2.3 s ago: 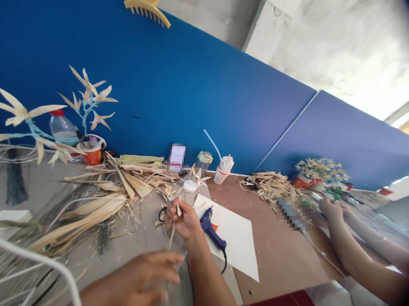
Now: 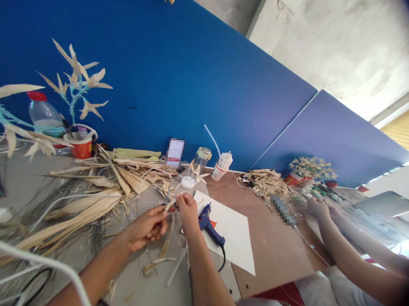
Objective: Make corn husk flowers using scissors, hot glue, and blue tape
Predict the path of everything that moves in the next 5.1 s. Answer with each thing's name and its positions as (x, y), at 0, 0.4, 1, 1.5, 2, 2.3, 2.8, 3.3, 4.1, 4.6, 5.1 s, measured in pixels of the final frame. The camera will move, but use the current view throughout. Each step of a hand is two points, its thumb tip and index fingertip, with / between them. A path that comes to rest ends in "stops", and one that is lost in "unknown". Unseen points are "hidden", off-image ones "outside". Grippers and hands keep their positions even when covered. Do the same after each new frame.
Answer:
small pale husk petal: (171, 204) (171, 204) (170, 204) (170, 204) (160, 190) (149, 185) (144, 183) (134, 178) (134, 179) (133, 181) (139, 182)
left hand: (170, 211)/(174, 212) (172, 210)/(177, 210) (170, 211)/(173, 211) (170, 211)/(173, 213) (157, 202)/(160, 202) (148, 197)/(152, 195) (143, 195)/(146, 194) (136, 190)/(140, 190) (137, 191)/(138, 190) (136, 190)/(138, 191) (138, 191)/(143, 191)
right hand: (178, 194)/(179, 204) (179, 194)/(181, 204) (178, 194)/(181, 205) (179, 194)/(182, 205) (179, 194)/(174, 201) (170, 192)/(170, 193) (155, 165)/(154, 164) (148, 152)/(147, 155) (160, 149)/(157, 146) (148, 165)/(150, 162) (145, 180)/(147, 181)

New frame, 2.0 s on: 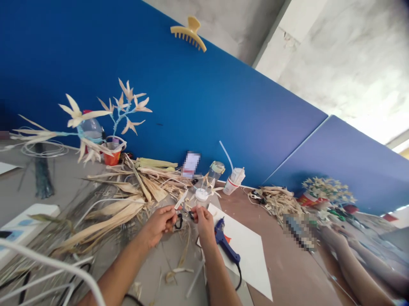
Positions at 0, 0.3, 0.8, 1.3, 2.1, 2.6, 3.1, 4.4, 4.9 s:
small pale husk petal: (181, 200) (172, 194) (166, 191) (159, 186) (158, 187) (158, 189) (162, 190) (161, 188) hidden
wide green corn husk: (157, 165) (157, 165) (157, 165) (157, 165) (157, 165) (157, 165) (157, 165) (187, 177) (178, 200)
left hand: (179, 210)/(180, 211) (171, 205)/(173, 204) (166, 203)/(167, 202) (161, 197)/(162, 198) (161, 198)/(161, 197) (161, 197)/(161, 198) (162, 199)/(164, 199) (164, 196)/(165, 194) unknown
right hand: (198, 204)/(191, 211) (191, 202)/(190, 203) (175, 175)/(173, 174) (168, 163)/(166, 165) (180, 160)/(176, 158) (167, 175)/(167, 172) (164, 188)/(165, 189) (186, 183)/(187, 184) (177, 203)/(178, 202)

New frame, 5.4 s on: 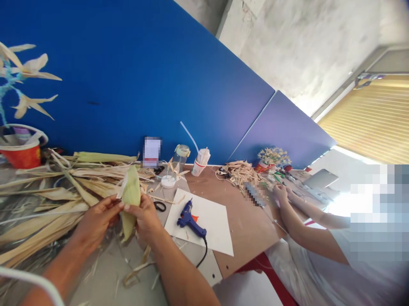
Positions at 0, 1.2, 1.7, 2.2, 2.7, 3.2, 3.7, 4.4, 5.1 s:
small pale husk petal: hidden (117, 193) (118, 194) (115, 197) (119, 196) (124, 204) (128, 202) (135, 201) (131, 204)
right hand: (126, 207)/(131, 196) (148, 193)/(144, 188) (179, 198)/(175, 197) (176, 195)/(174, 197) (145, 193)/(147, 190) (132, 203)/(135, 201) (131, 205)/(135, 201) (130, 213)/(137, 197) (125, 217)/(130, 199)

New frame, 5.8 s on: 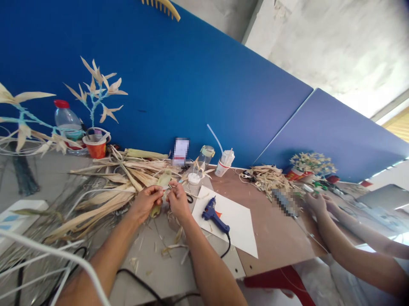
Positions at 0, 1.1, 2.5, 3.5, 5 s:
right hand: (169, 193)/(169, 184) (171, 186)/(167, 189) (169, 190)/(169, 196) (168, 190)/(167, 187) (172, 190)/(171, 192)

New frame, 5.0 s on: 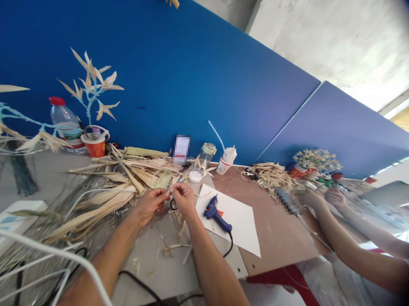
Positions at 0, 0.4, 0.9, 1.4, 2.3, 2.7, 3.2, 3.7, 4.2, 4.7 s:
small pale husk petal: (170, 190) (170, 188) (170, 187) (181, 180) (178, 183) (177, 184) (177, 185) (177, 186) (176, 191) (175, 185)
left hand: (172, 193)/(169, 197) (172, 194)/(165, 198) (173, 195)/(166, 199) (171, 194)/(174, 185) (175, 196)/(175, 194) (175, 197)/(174, 193) (175, 197)/(174, 193) (173, 195)/(172, 194) (174, 197)/(172, 198) (172, 194)/(170, 194)
right hand: (173, 190)/(171, 191) (171, 192)/(170, 192) (171, 192)/(176, 182) (178, 186)/(182, 180) (176, 188)/(181, 181) (176, 188)/(181, 181) (177, 188)/(181, 182) (178, 186)/(178, 183) (177, 183)/(180, 192) (172, 187)/(175, 189)

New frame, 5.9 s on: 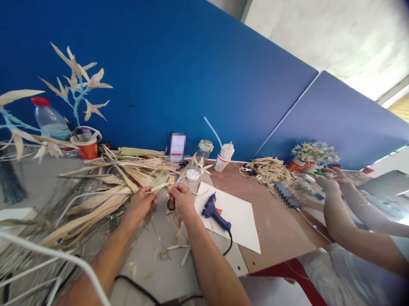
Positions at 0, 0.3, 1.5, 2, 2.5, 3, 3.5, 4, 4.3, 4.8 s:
black-handled scissors: (172, 202) (172, 202) (173, 199) (166, 195) (170, 194) (168, 196) (167, 195) (167, 197) (165, 199) (165, 206)
right hand: (168, 188)/(169, 191) (167, 188)/(168, 192) (177, 194)/(179, 192) (173, 194)/(171, 189) (187, 189)/(183, 188) (179, 197)/(176, 197) (178, 198)/(173, 200) (179, 199)/(174, 202) (176, 201)/(171, 204) (186, 191)/(181, 191)

